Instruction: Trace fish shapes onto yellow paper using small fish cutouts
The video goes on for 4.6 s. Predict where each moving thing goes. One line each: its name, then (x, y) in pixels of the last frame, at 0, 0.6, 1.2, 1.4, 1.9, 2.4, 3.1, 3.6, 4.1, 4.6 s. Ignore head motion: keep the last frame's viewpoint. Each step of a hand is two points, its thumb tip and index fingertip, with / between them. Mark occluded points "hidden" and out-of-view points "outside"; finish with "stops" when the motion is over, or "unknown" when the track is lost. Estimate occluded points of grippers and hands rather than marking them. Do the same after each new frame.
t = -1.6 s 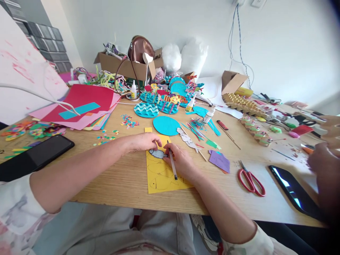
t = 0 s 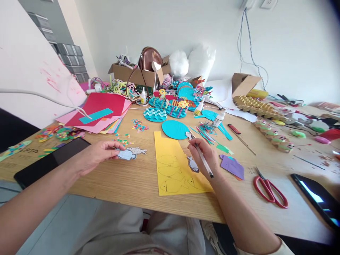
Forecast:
small blue-gray fish cutout: (126, 154) (130, 161) hidden hidden hidden hidden hidden hidden hidden hidden
white pen with black tip: (203, 159) (216, 164) (186, 160) (182, 162) (181, 164) (181, 164) (181, 164) (181, 165) (183, 166) (181, 165)
left hand: (124, 152)/(124, 150) (125, 161)/(132, 161) (153, 150)/(157, 156) (153, 150)/(157, 156) (152, 151)/(157, 157) (155, 154)/(158, 158) stops
right hand: (190, 146)/(188, 144) (192, 154)/(185, 152) (172, 158)/(172, 158) (170, 158)/(169, 160) (170, 160)/(167, 160) (170, 160)/(167, 160) (169, 160)/(166, 160) (170, 162)/(167, 162) (172, 165)/(169, 166) (169, 160)/(166, 161)

